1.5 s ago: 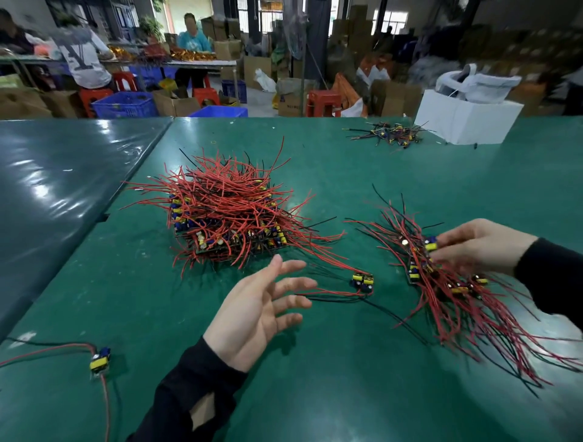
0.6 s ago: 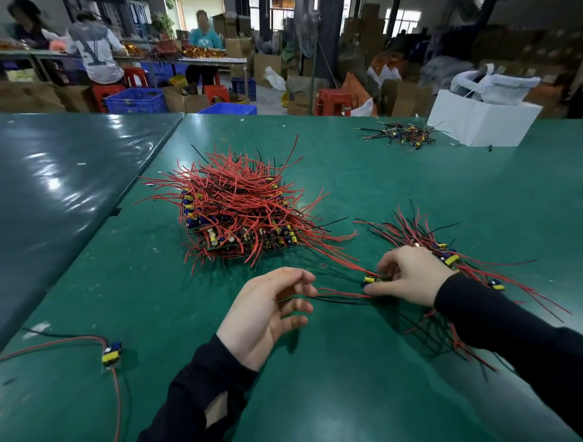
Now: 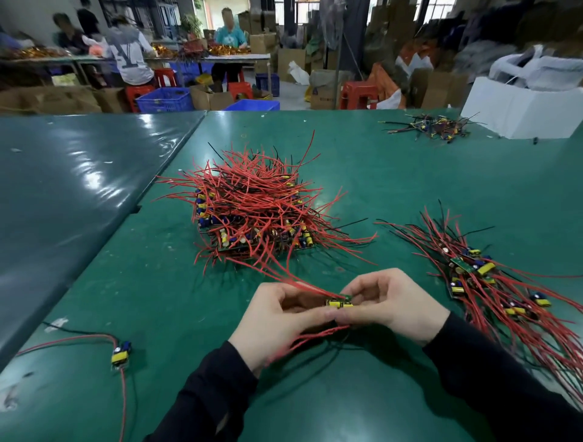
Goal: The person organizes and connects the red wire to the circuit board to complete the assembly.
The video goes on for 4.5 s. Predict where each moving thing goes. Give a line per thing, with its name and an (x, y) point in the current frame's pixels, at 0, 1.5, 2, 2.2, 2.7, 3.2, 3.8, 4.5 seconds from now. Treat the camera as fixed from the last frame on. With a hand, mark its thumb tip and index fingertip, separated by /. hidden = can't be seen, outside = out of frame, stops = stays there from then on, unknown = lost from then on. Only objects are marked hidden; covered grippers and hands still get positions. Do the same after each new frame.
small circuit board with yellow transformer and red and black wires: (335, 303) (318, 298) (321, 320) (323, 331) (357, 278) (360, 267) (323, 282) (344, 338)
small circuit board with yellow transformer and red and black wires: (346, 303) (376, 289) (386, 289) stops
left hand: (333, 310)/(334, 302) (321, 301)/(312, 304) unknown
right hand: (337, 325)/(337, 307) (373, 292)/(366, 289) (325, 333)/(317, 293) (304, 348)/(298, 313) (352, 273)/(353, 272) (359, 274)/(360, 275) (331, 304)/(333, 280) (326, 348)/(317, 354)

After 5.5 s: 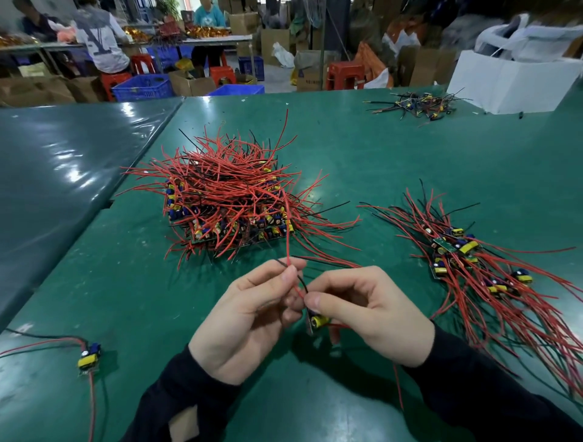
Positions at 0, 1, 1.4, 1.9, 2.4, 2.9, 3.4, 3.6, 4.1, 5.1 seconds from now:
small circuit board with yellow transformer and red and black wires: (317, 320) (313, 337) (313, 333) (320, 321) (332, 317) (324, 327) (319, 334) (322, 335) (317, 349) (309, 374)
left hand: (298, 278)/(309, 270) (293, 275)/(296, 264) (297, 274)/(297, 273) (306, 298)/(310, 292) (305, 285)/(311, 282) (287, 268)/(301, 255) (279, 267)/(284, 258) (275, 260)/(283, 252) (266, 251)/(283, 248) (247, 244)/(263, 239)
right hand: (298, 299)/(302, 309) (294, 311)/(296, 330) (292, 311)/(293, 334) (306, 299)/(302, 321) (302, 303)/(303, 320) (295, 305)/(299, 327) (288, 319)/(294, 343) (287, 320)/(296, 345) (286, 334)/(293, 355) (281, 356)/(296, 388)

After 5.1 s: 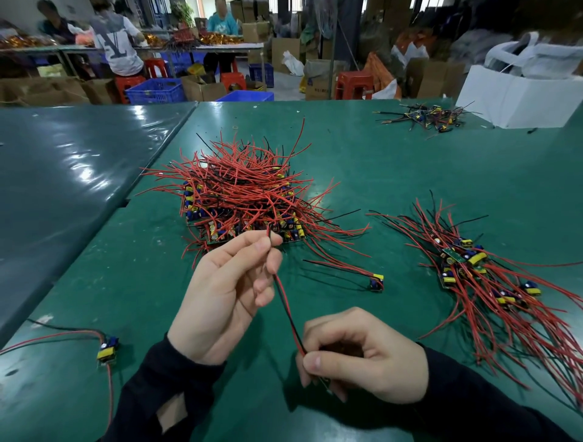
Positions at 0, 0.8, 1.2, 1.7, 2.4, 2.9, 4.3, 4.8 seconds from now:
small circuit board with yellow transformer and red and black wires: (326, 372) (347, 363) (326, 350) (340, 334) (328, 334) (321, 353) (317, 353) (356, 281)
left hand: (268, 245)/(284, 241) (245, 243)/(250, 233) (259, 239)/(256, 227) (325, 302)/(343, 291) (309, 280)/(310, 281) (274, 252)/(273, 251) (290, 266)/(286, 257) (223, 225)/(233, 212)
right hand: (297, 355)/(312, 385) (324, 342)/(329, 367) (305, 328)/(308, 352) (319, 309)/(318, 332) (308, 315)/(311, 337) (297, 331)/(302, 356) (300, 325)/(301, 351) (342, 271)/(332, 259)

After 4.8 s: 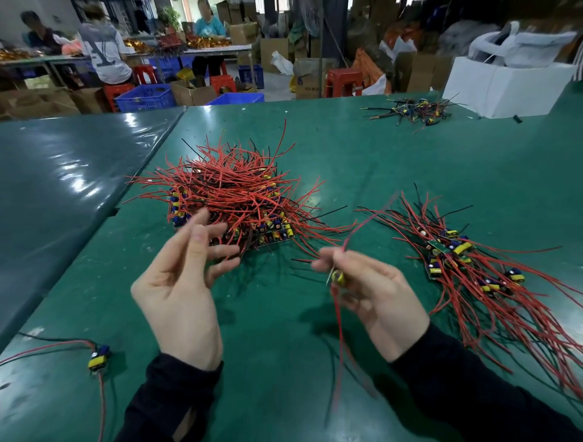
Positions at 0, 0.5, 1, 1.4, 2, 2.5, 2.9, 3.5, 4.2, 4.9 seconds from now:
small circuit board with yellow transformer and red and black wires: (337, 277) (324, 274) (342, 270) (328, 285) (330, 284) (348, 255) (340, 267) (372, 238) (397, 224) (360, 248)
left hand: (204, 229)/(214, 216) (321, 301)/(324, 300) (316, 327)/(318, 342) (333, 323)/(326, 326) (324, 304)/(324, 311) (315, 311)/(320, 317) (304, 296)/(309, 310) (298, 290)/(306, 305) (315, 282)/(316, 301) (310, 257)/(360, 338)
right hand: (323, 268)/(313, 257) (328, 269)/(316, 263) (331, 263)/(329, 255) (313, 290)/(312, 281) (330, 280)/(315, 273) (334, 278)/(332, 248) (328, 294)/(325, 259) (350, 258)/(359, 230) (380, 231)/(390, 212) (346, 265)/(348, 240)

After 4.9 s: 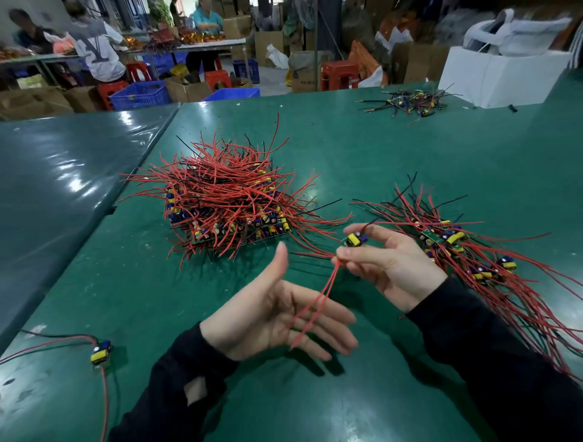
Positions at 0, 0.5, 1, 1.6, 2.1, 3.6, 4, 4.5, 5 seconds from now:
small circuit board with yellow transformer and red and black wires: (355, 240) (337, 250) (332, 251) (365, 229) (342, 242) (427, 247) stops
small circuit board with yellow transformer and red and black wires: (359, 268) (359, 268) (359, 268) (359, 268) (359, 268) (359, 268) (356, 265) (314, 269) (350, 260)
left hand: (303, 249)/(355, 327) (316, 273)/(326, 286) (313, 267)/(316, 284) (321, 285)/(321, 298) (292, 266)/(300, 280) (320, 276)/(323, 302) (297, 263)/(305, 287) (309, 264)/(313, 268) (329, 309)/(361, 302)
right hand: (341, 257)/(343, 232) (331, 254)/(328, 245) (335, 251)/(329, 245) (361, 219)/(360, 219) (350, 236)/(339, 230) (423, 230)/(448, 211) (338, 275)/(345, 259) (316, 261)/(308, 265) (341, 225)/(322, 231)

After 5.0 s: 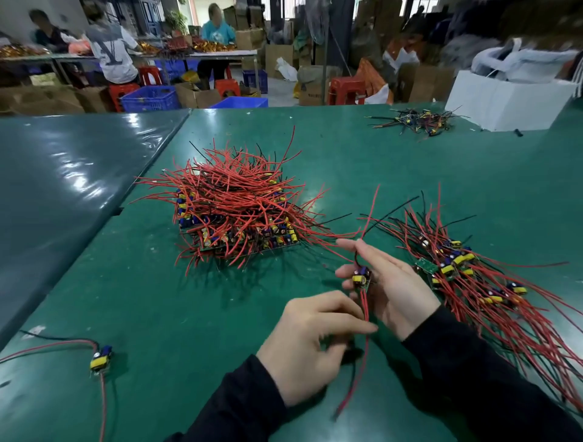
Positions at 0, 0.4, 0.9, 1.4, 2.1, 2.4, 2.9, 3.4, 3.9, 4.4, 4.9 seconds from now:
small circuit board with yellow transformer and red and black wires: (362, 277) (344, 313) (329, 293) (335, 316) (356, 318) (348, 320) (332, 312) (331, 302) (326, 304) (333, 310) (334, 313)
left hand: (338, 326)/(371, 321) (327, 275)/(334, 274) (322, 287)/(330, 269) (322, 300)/(322, 280) (311, 287)/(319, 242) (329, 290)/(330, 277) (321, 280)/(324, 265) (323, 283)/(323, 282) (322, 284)/(317, 282) (312, 279)/(312, 272) (306, 279)/(304, 275)
right hand: (353, 241)/(333, 245) (318, 287)/(313, 303) (320, 301)/(308, 305) (320, 315)/(299, 307) (337, 278)/(334, 303) (335, 280)/(331, 305) (314, 289)/(310, 305) (314, 301)/(312, 302) (310, 309)/(306, 304) (313, 298)/(312, 305) (313, 298)/(313, 312)

